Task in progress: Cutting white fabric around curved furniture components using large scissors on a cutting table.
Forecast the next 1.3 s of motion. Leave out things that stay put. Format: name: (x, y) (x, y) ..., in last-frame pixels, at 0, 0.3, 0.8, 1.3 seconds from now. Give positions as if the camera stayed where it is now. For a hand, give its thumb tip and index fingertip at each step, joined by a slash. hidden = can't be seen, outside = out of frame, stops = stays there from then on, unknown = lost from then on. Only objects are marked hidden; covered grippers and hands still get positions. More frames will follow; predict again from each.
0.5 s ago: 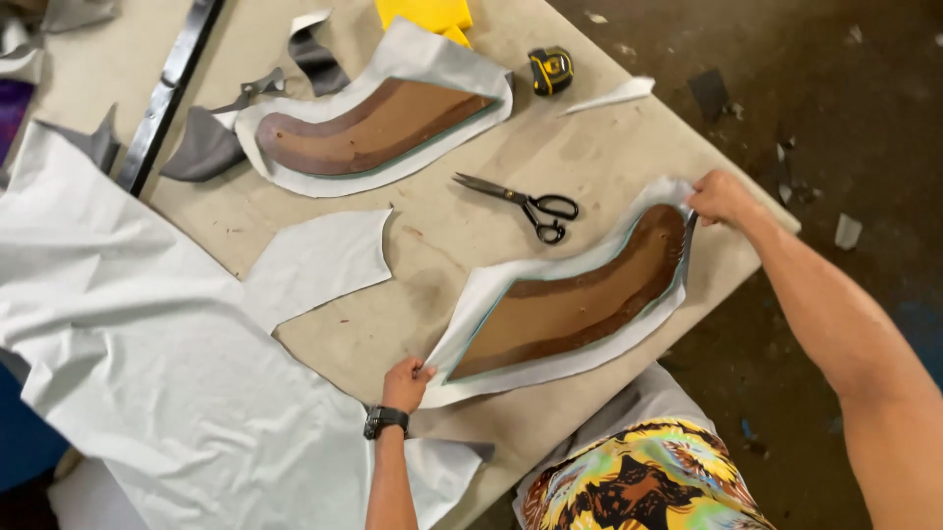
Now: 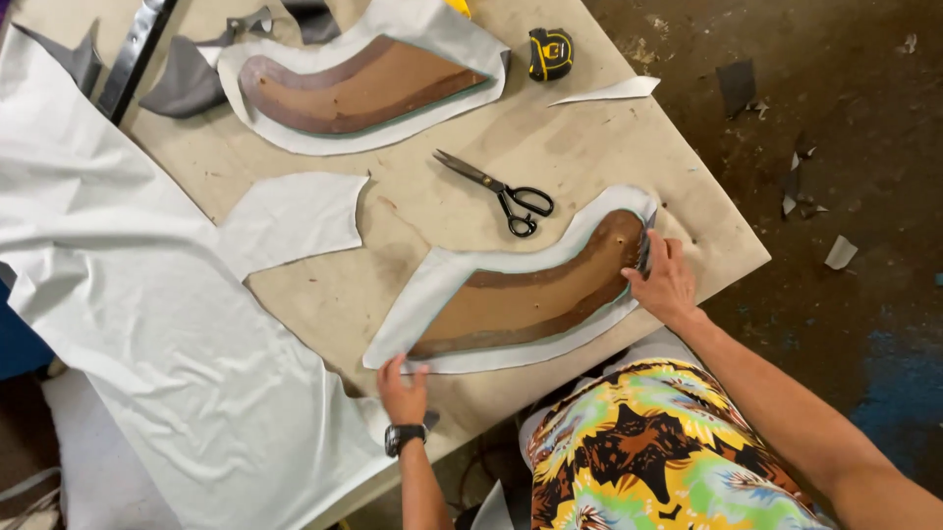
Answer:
right hand: (630, 266)/(652, 236) (662, 244)/(669, 224) (637, 242)/(642, 228) (642, 235)/(647, 223)

